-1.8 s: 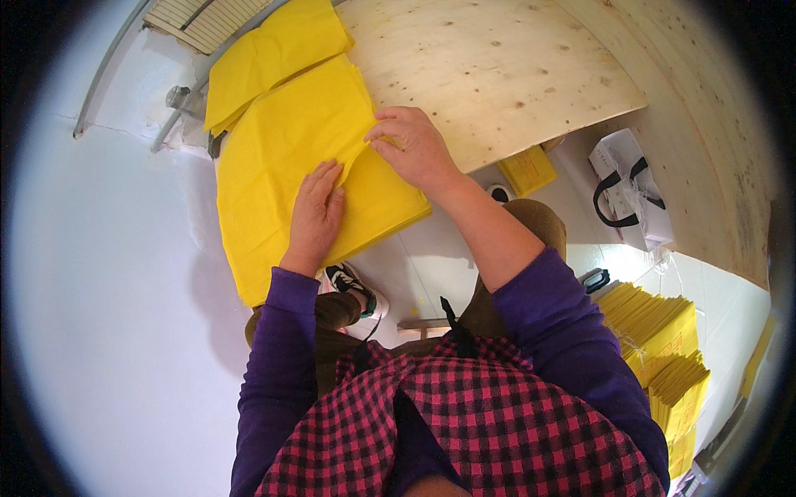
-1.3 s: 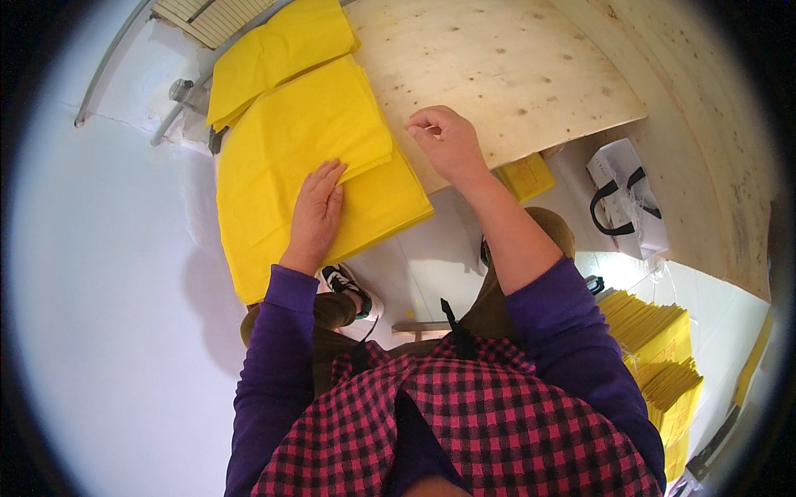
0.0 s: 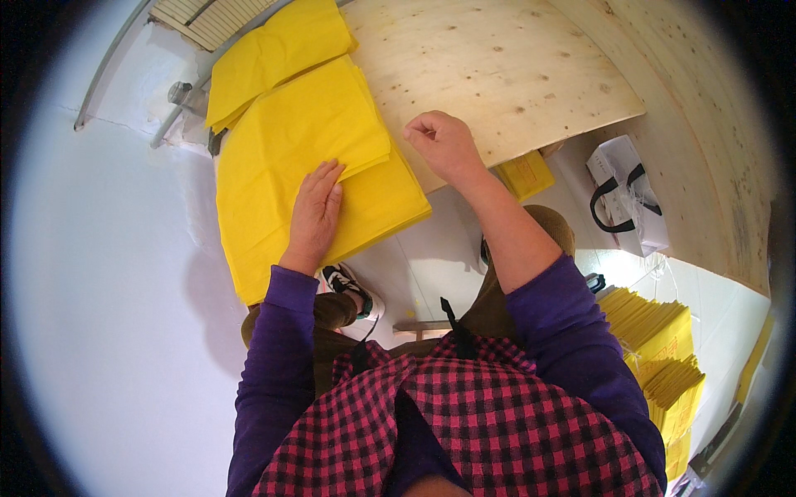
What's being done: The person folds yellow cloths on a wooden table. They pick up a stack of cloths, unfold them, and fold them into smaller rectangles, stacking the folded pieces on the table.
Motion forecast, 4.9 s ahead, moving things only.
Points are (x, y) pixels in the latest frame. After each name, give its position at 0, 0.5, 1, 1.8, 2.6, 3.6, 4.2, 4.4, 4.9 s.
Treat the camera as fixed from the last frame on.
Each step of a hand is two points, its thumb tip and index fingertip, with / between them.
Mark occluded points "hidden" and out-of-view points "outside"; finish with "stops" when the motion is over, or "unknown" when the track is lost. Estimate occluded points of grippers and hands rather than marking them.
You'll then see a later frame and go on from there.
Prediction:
right hand: (406, 133)/(412, 133) (408, 137)/(416, 141) (409, 141)/(412, 138) (405, 172)/(403, 144) (399, 167)/(403, 135) (381, 142)/(378, 129) (405, 172)/(399, 123) (396, 168)/(394, 117) (386, 162)/(374, 137)

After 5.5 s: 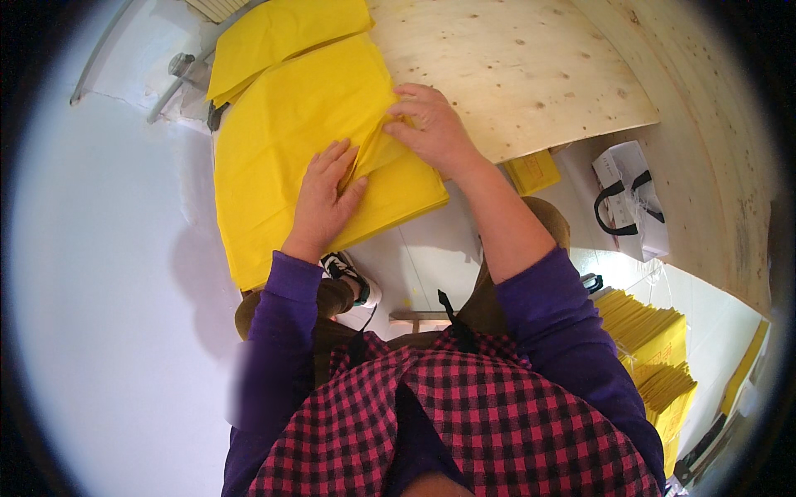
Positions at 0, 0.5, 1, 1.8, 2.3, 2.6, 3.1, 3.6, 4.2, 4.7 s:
right hand: (390, 127)/(392, 112) (432, 153)/(434, 135) (415, 159)/(423, 128) (416, 163)/(414, 134) (398, 139)/(403, 128) (400, 126)/(403, 113) (427, 178)/(425, 166) (417, 164)/(421, 158) (397, 144)/(403, 136) (414, 118)/(411, 103)

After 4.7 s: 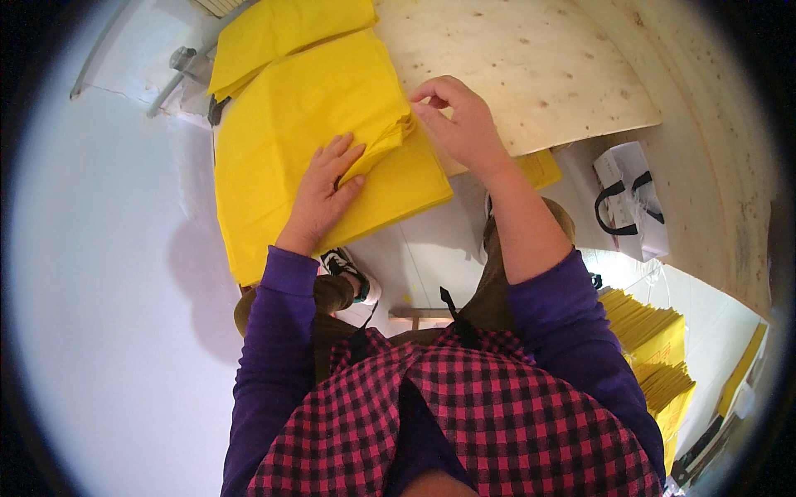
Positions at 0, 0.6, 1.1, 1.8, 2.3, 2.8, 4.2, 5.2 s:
stack of yellow cloths: (308, 122) (311, 121) (304, 125) (294, 131) (295, 139) (294, 145) (294, 164) (293, 164)
left hand: (361, 181)/(360, 146) (365, 184)/(360, 144) (343, 198)/(345, 155) (244, 248)/(232, 207) (242, 233)/(227, 217) (241, 225)/(237, 208) (239, 236)/(216, 212) (242, 237)/(221, 214)
right hand: (419, 114)/(416, 99) (421, 136)/(393, 124) (419, 135)/(396, 126) (408, 124)/(399, 114) (420, 123)/(409, 115) (428, 124)/(413, 115) (426, 157)/(420, 108) (426, 150)/(431, 101)

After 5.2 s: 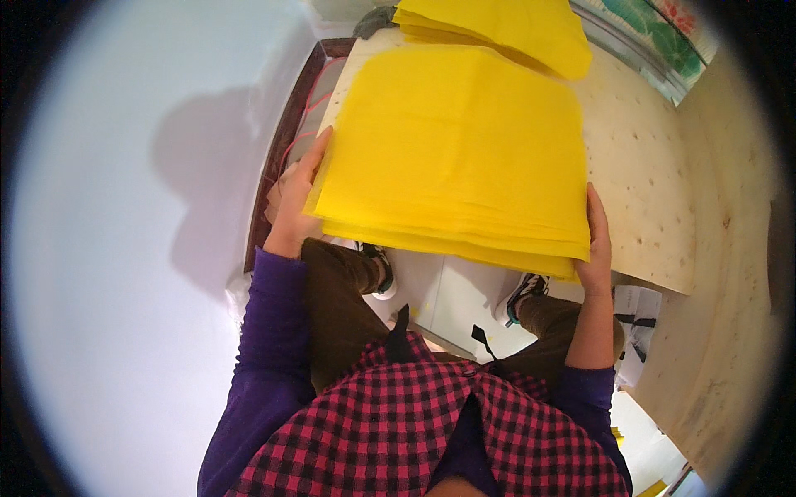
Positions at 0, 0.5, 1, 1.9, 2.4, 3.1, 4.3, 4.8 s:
stack of yellow cloths: (458, 147) (455, 142) (457, 142) (456, 139) (458, 139) (447, 149) (431, 150) (429, 149)
left hand: (344, 172)/(331, 131) (346, 179)/(335, 139) (348, 176)/(331, 137) (348, 181)/(345, 146) (348, 183)/(353, 163) (356, 182)/(347, 136) stops
right hand: (565, 223)/(587, 187) (578, 219)/(589, 191) (579, 221)/(585, 195) (579, 219)/(583, 196) (581, 227)/(586, 203) (430, 195)/(429, 170) (348, 186)/(360, 171) (361, 161)/(369, 154)

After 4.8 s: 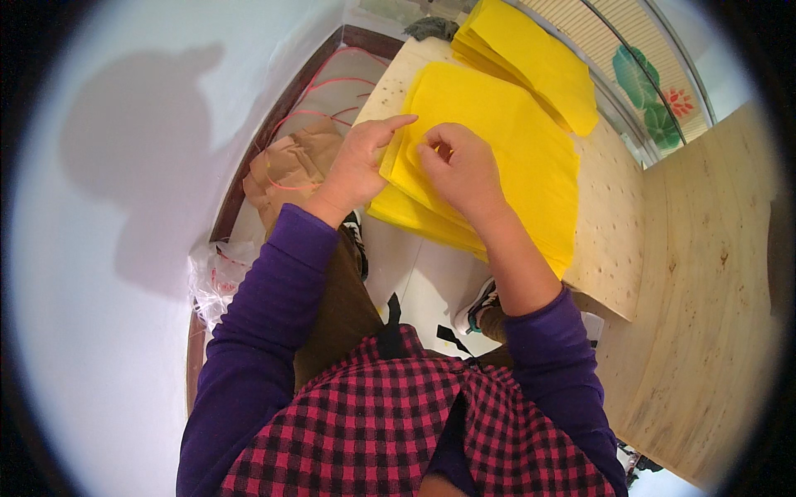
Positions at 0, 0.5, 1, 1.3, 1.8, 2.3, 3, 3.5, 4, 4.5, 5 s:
left hand: (409, 162)/(418, 119) (409, 165)/(416, 121) (400, 168)/(415, 122) (408, 165)/(415, 121) (387, 167)/(415, 120) (379, 167)/(413, 122) (391, 160)/(399, 135) (394, 157)/(398, 132) (386, 164)/(395, 133) (399, 160)/(391, 130) (390, 161)/(392, 129)
right hand: (424, 150)/(428, 146) (427, 152)/(433, 147) (418, 170)/(428, 151) (409, 182)/(420, 150) (432, 165)/(436, 145) (452, 146)/(460, 129) (456, 133)/(464, 116) (421, 156)/(424, 136) (417, 171)/(419, 149) (410, 179)/(415, 163) (411, 190)/(421, 165)

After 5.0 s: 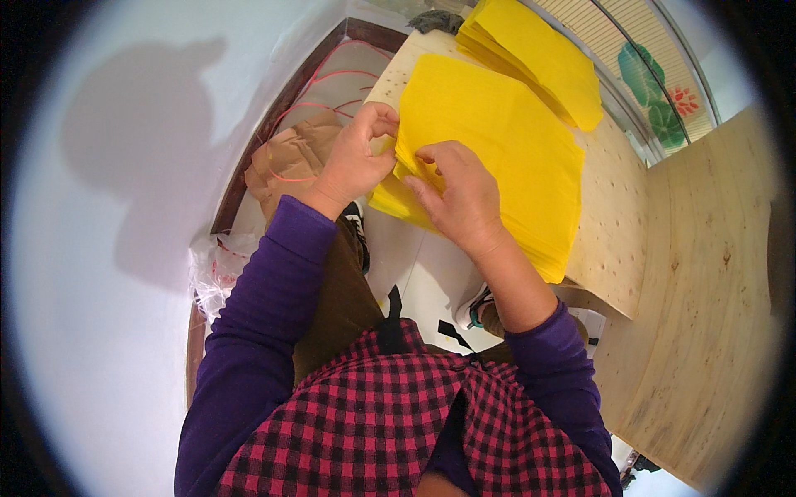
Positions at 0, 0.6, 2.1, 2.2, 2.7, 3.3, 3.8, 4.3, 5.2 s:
stack of yellow cloths: (493, 153) (491, 150) (498, 153) (498, 151) (504, 150) (498, 159) (496, 162) (497, 167) (501, 171)
left hand: (393, 152)/(395, 119) (386, 129)/(392, 115) (398, 119)/(408, 93) (396, 117)/(406, 92) (396, 132)/(409, 116) (405, 144)/(418, 130) (398, 153)/(409, 140) (391, 155)/(403, 133) (401, 137)/(410, 121)
right hand: (413, 181)/(424, 155) (445, 189)/(444, 164) (508, 227)/(511, 200) (519, 227)/(522, 201) (563, 234)/(565, 213) (560, 243)/(561, 221) (555, 251)/(552, 227) (544, 257)/(549, 231) (459, 233)/(468, 195)

